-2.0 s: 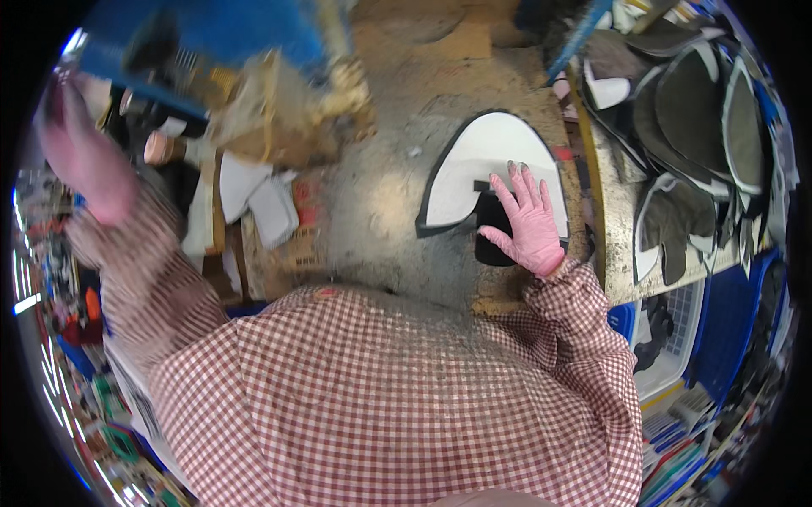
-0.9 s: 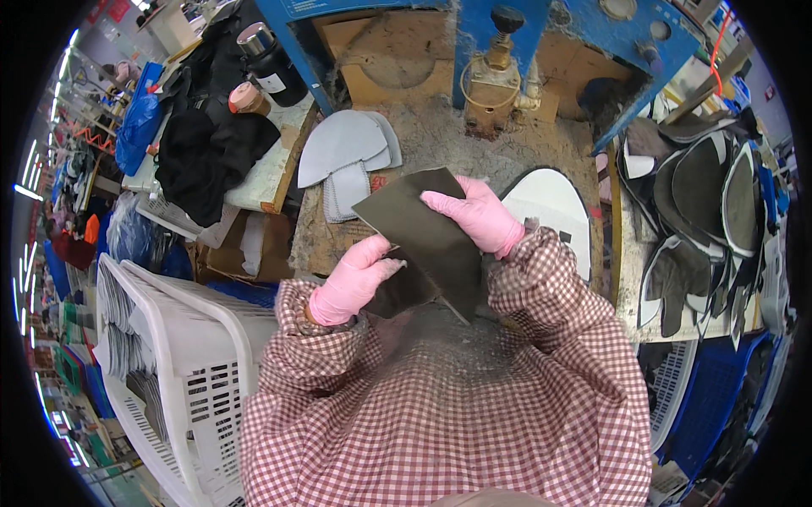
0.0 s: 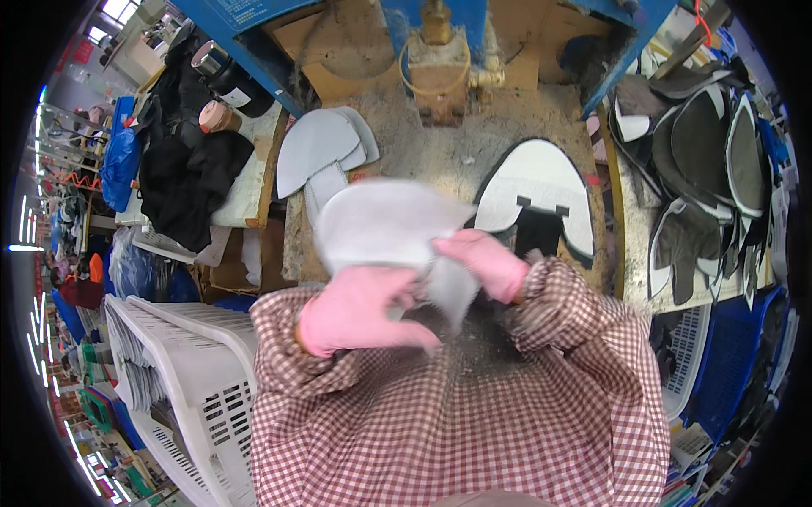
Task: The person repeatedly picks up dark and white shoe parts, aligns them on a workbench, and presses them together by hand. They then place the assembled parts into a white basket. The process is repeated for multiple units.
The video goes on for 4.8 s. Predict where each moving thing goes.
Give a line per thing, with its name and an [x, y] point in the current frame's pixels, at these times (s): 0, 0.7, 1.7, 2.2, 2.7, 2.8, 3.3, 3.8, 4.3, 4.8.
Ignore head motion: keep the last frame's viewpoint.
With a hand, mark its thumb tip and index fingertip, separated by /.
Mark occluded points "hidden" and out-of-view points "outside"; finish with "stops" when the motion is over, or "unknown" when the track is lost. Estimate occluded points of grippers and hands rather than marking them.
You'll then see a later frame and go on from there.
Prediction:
olive shoe lining with grey backing: [393, 234] [406, 108] [550, 276] [529, 210] [529, 210] [532, 207] [534, 209] stops
left hand: [426, 319]/[407, 307] [401, 144]/[411, 153] [509, 284]/[512, 261] [508, 209]/[479, 181] [501, 199]/[517, 160] [523, 231]/[547, 208] [517, 251]/[529, 225] [509, 254]/[532, 230] [505, 256]/[530, 240] [515, 249]/[534, 230]
right hand: [432, 241]/[423, 249] [460, 121]/[452, 113] [580, 233]/[555, 224] [560, 206]/[566, 206] [559, 204]/[566, 211] [556, 205]/[566, 209] [544, 259]/[553, 259] [539, 269]/[546, 267] [533, 282]/[543, 273] [533, 282]/[546, 269]

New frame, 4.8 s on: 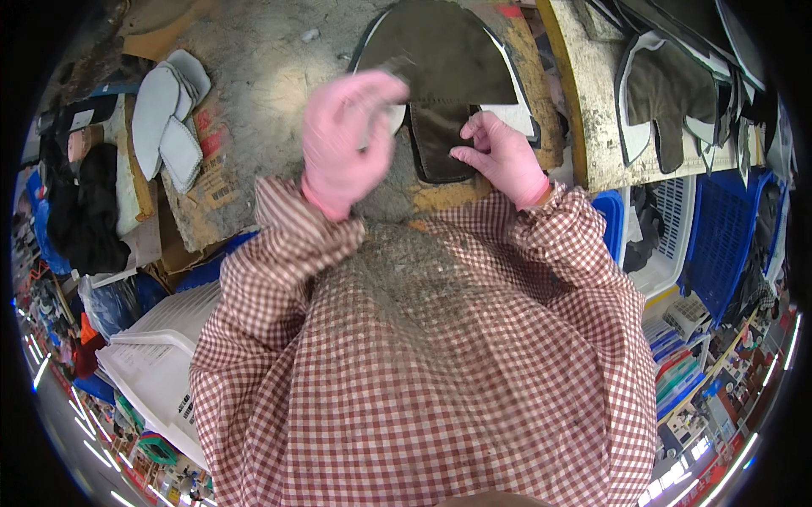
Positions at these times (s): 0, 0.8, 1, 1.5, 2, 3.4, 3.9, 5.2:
blue plastic basket: [609, 226] [609, 226] [609, 226] [609, 226] [609, 226] [552, 283] [543, 292] [582, 289]
left hand: [399, 127]/[417, 93] [450, 190]/[464, 167] [453, 190]/[466, 165] [452, 189]/[472, 162] [425, 145]/[411, 95] [404, 191]/[440, 167] [541, 230]/[597, 222] [576, 145]/[592, 155]
right hand: [454, 158]/[468, 138] [446, 53]/[467, 47] [463, 42]/[490, 6] [458, 48]/[479, 17] [445, 62]/[485, 20] [558, 340]/[556, 347] [483, 314]/[480, 314] [508, 248]/[518, 259]

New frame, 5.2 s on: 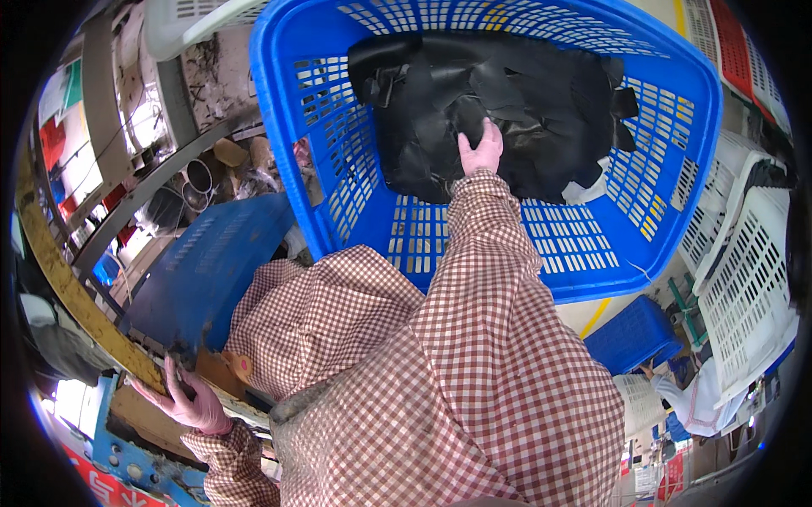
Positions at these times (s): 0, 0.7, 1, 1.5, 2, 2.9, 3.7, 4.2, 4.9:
small bunch of white and black shoe uppers: [476, 142] [467, 124] [479, 119] [500, 195] [135, 426] [168, 367] hidden hidden hidden
left hand: [173, 374]/[165, 356] [174, 374]/[167, 355] [177, 373]/[169, 357] [194, 360]/[160, 354] [158, 415]/[134, 387] [207, 371]/[193, 374] [167, 339]/[130, 318] [152, 367]/[137, 333] [152, 366]/[142, 332]
right hand: [458, 137]/[486, 118] [464, 108]/[475, 128] [469, 107]/[481, 115] [499, 198]/[510, 184] [205, 435]/[185, 440] [195, 370]/[173, 361] [472, 191]/[482, 182] [437, 129]/[466, 116] [477, 164]/[493, 132]

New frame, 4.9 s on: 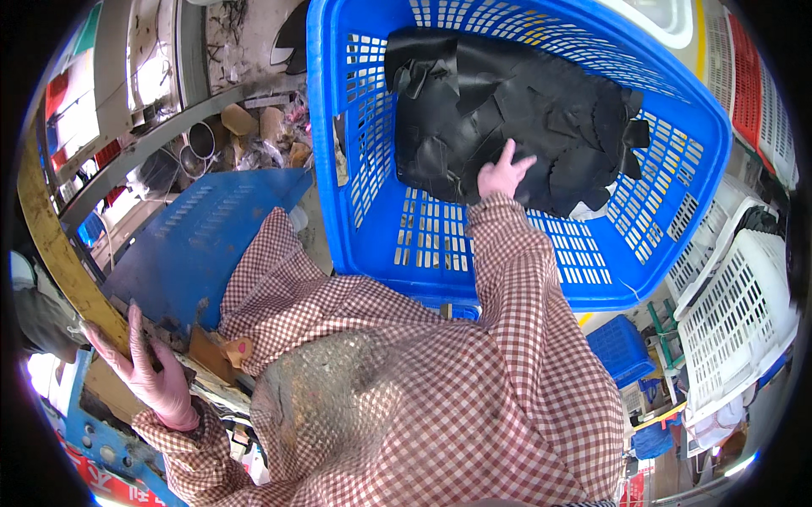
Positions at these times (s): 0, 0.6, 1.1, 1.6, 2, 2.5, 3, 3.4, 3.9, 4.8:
thick bunch of white and black shoe uppers: hidden hidden hidden [573, 134] [580, 125] [581, 135] [564, 173] [269, 461] [173, 364] [201, 336]
left hand: [139, 344]/[132, 305] [141, 348]/[136, 309] [140, 345]/[134, 307] [136, 351]/[135, 313] [134, 350]/[131, 315] [140, 341]/[134, 305] [167, 303]/[96, 291] [279, 406]/[208, 384] [168, 384]/[153, 382] [271, 377]/[218, 366]
right hand: [493, 169]/[513, 140] [504, 167]/[514, 170] [516, 179]/[528, 170] [549, 149]/[580, 128] [584, 153]/[611, 120] [593, 183]/[607, 155] [653, 226]/[656, 189] outside [168, 362]/[163, 334] [177, 325]/[163, 283]

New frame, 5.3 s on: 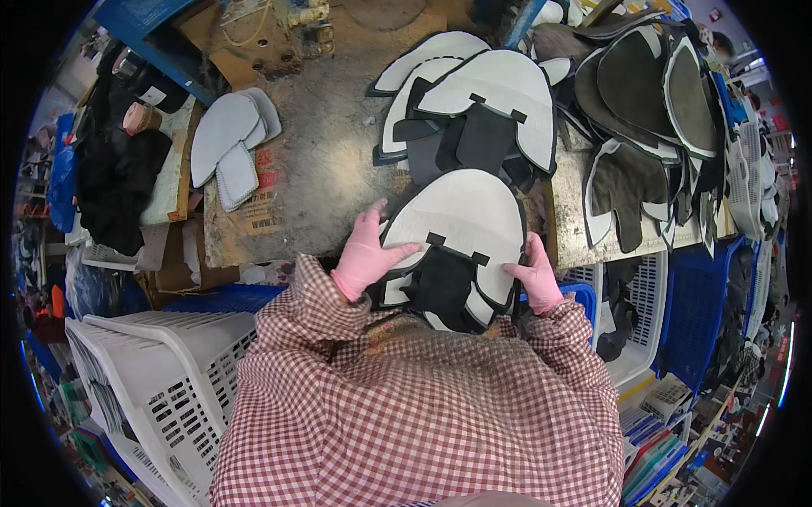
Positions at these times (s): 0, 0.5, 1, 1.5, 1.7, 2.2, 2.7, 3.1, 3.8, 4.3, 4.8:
thick bunch of white and black shoe uppers: [454, 243] [463, 306] [430, 256] [429, 253] [426, 254] [430, 244] [451, 177] [454, 101] [514, 141] stops
white and black shoe upper: [438, 155] [438, 155] [438, 155] [460, 137] [531, 200] [427, 271] [447, 204] [457, 102] [507, 135] stops
white and black shoe upper: hidden hidden hidden hidden hidden hidden hidden hidden [480, 355] [478, 350] [505, 350]
left hand: [410, 241]/[376, 200] [404, 311]/[433, 297] [374, 267]/[383, 245] [387, 266]/[392, 238] [388, 264]/[392, 237] [396, 270]/[393, 253] [378, 212]/[378, 184] [456, 178]/[458, 123] [564, 291]/[601, 276] [563, 271]/[584, 276] [511, 357]/[539, 345]
right hand: [503, 264]/[512, 238] [501, 289]/[513, 257] [483, 194]/[459, 168] [500, 164]/[487, 138] [611, 202]/[590, 172] [455, 232]/[471, 196] [517, 210]/[515, 183] [505, 111]/[523, 87] [489, 383]/[490, 384] [458, 329]/[459, 320] [483, 362]/[484, 358]

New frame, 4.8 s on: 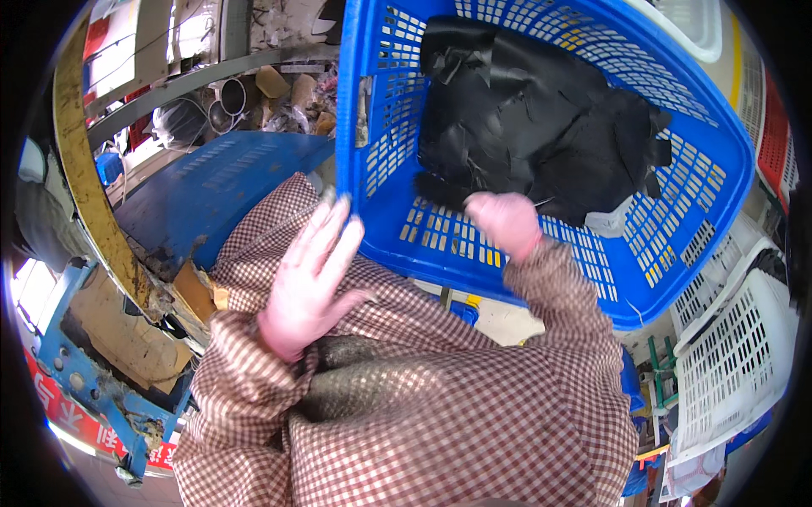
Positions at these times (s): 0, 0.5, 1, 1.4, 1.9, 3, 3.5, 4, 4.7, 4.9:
white and black shoe upper: [454, 193] [373, 271] [352, 276] [326, 283] [214, 296] [131, 272] hidden hidden hidden hidden
bunch of black and white shoe uppers: hidden [475, 135] [444, 116] [470, 138] [472, 107] [160, 279] [139, 298] [139, 298] hidden hidden
left hand: [367, 291]/[371, 224] [294, 307]/[325, 274] [302, 328]/[308, 299] [288, 332]/[278, 312] [186, 349]/[164, 344] [200, 287]/[169, 269] [177, 306]/[145, 296] [221, 250]/[163, 194] [168, 279]/[127, 245] [173, 282]/[133, 246]
right hand: [478, 215]/[472, 211] [455, 180]/[447, 171] [436, 145]/[455, 134] [468, 162]/[471, 153] [514, 282]/[566, 217] [203, 287]/[170, 268] [214, 330]/[200, 328] [504, 191]/[510, 188] [470, 124]/[473, 101] [473, 126]/[474, 117]

